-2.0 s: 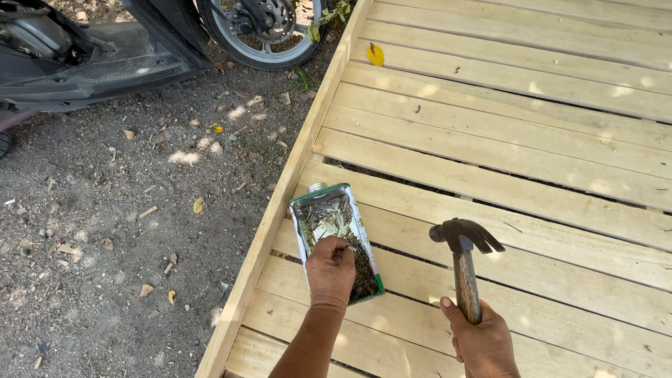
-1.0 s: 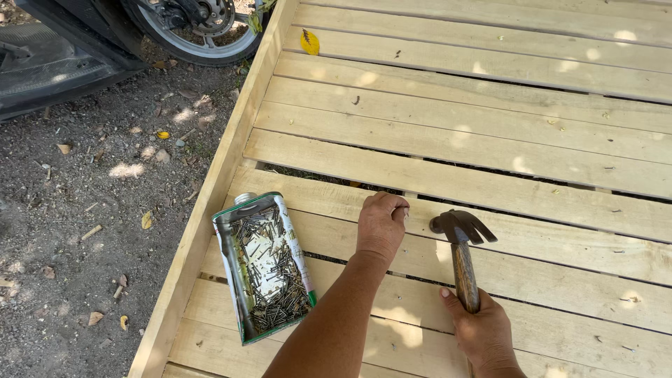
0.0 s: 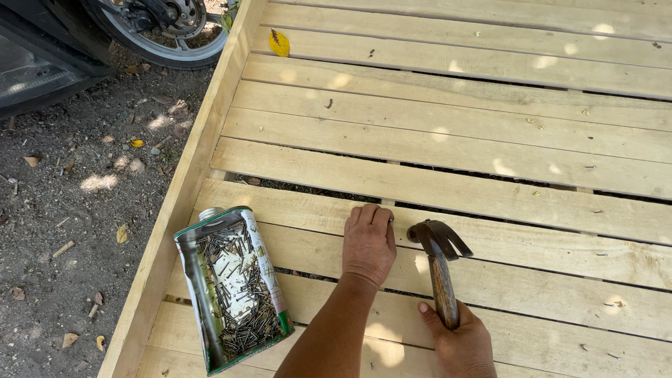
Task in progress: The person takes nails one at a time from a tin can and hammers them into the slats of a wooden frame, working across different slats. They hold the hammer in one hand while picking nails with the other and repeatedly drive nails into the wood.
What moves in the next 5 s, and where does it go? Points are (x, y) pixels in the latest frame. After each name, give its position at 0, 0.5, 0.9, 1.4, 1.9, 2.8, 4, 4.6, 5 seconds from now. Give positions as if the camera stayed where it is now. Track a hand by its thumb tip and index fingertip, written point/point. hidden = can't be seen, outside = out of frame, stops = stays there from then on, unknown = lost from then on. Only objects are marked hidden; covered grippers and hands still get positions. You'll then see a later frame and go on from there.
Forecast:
claw hammer with wooden handle: (439, 266) (438, 254) (429, 250) (437, 242) (450, 251) (431, 243) (426, 251) (406, 255) (415, 253)
left hand: (389, 224)/(389, 218) (389, 224)/(390, 223) (386, 226)/(388, 224) (367, 238)/(369, 231) (383, 257)/(374, 223) (389, 254)/(378, 229) (367, 251)/(371, 224) (314, 275)/(311, 268) (286, 252)/(287, 244)
right hand: (421, 304)/(433, 323) (418, 293)/(434, 310) (413, 288)/(432, 301) (420, 282)/(437, 293) (422, 278)/(436, 287) (421, 289)/(437, 300) (408, 293)/(425, 307) (391, 297)/(410, 310) (396, 291)/(414, 316)

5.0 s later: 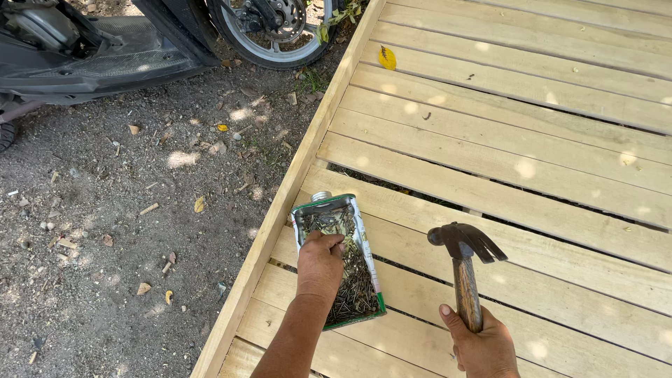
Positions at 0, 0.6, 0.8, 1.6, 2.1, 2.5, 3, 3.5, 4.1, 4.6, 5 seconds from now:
claw hammer with wooden handle: (464, 270) (477, 266) (492, 263) (493, 260) (490, 265) (488, 257) (489, 229) (492, 234) (504, 233) (485, 237) (481, 232)
small metal nail: (342, 243) (390, 215) (427, 213) (447, 206) (452, 206) (452, 209) (455, 211) (456, 209) hidden hidden hidden
left hand: (340, 246)/(341, 239) (400, 215)/(400, 210) (435, 215)/(435, 210) (445, 205)/(445, 206) (451, 207)/(447, 207) (451, 211)/(450, 211) (452, 212)/(451, 213) (438, 225)/(437, 207) (437, 244)/(430, 213) (433, 237)/(429, 221) (434, 237)/(429, 221)
right hand: (441, 303)/(454, 331) (453, 300)/(461, 323) (463, 293)/(476, 320) (468, 289)/(474, 314) (468, 294)/(474, 315) (466, 287)/(476, 304) (467, 263)/(478, 288) (468, 266)/(480, 286) (475, 265)/(488, 286) (461, 269)/(474, 295) (461, 270)/(474, 293)

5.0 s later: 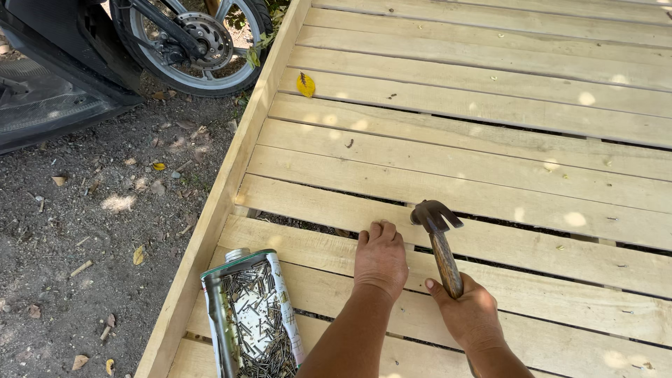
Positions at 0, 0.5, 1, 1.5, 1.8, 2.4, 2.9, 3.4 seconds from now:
claw hammer with wooden handle: (440, 245) (456, 249) (440, 269) (434, 278) (433, 279) (438, 276) (452, 269) (454, 252)
small metal nail: hidden hidden hidden hidden hidden (298, 281) (282, 253) (376, 218)
left hand: (395, 256)/(389, 239) (396, 255)/(390, 239) (384, 256)/(386, 233) (299, 293)/(291, 257) (307, 296)/(310, 285) (298, 284)/(302, 279) (284, 257)/(284, 250) (379, 216)/(380, 216)
right hand: (425, 288)/(441, 310) (430, 276)/(445, 293) (418, 304)/(431, 332) (414, 314)/(424, 336) (414, 317)/(426, 343) (417, 312)/(430, 341) (430, 305)/(445, 332) (433, 286)/(445, 306)

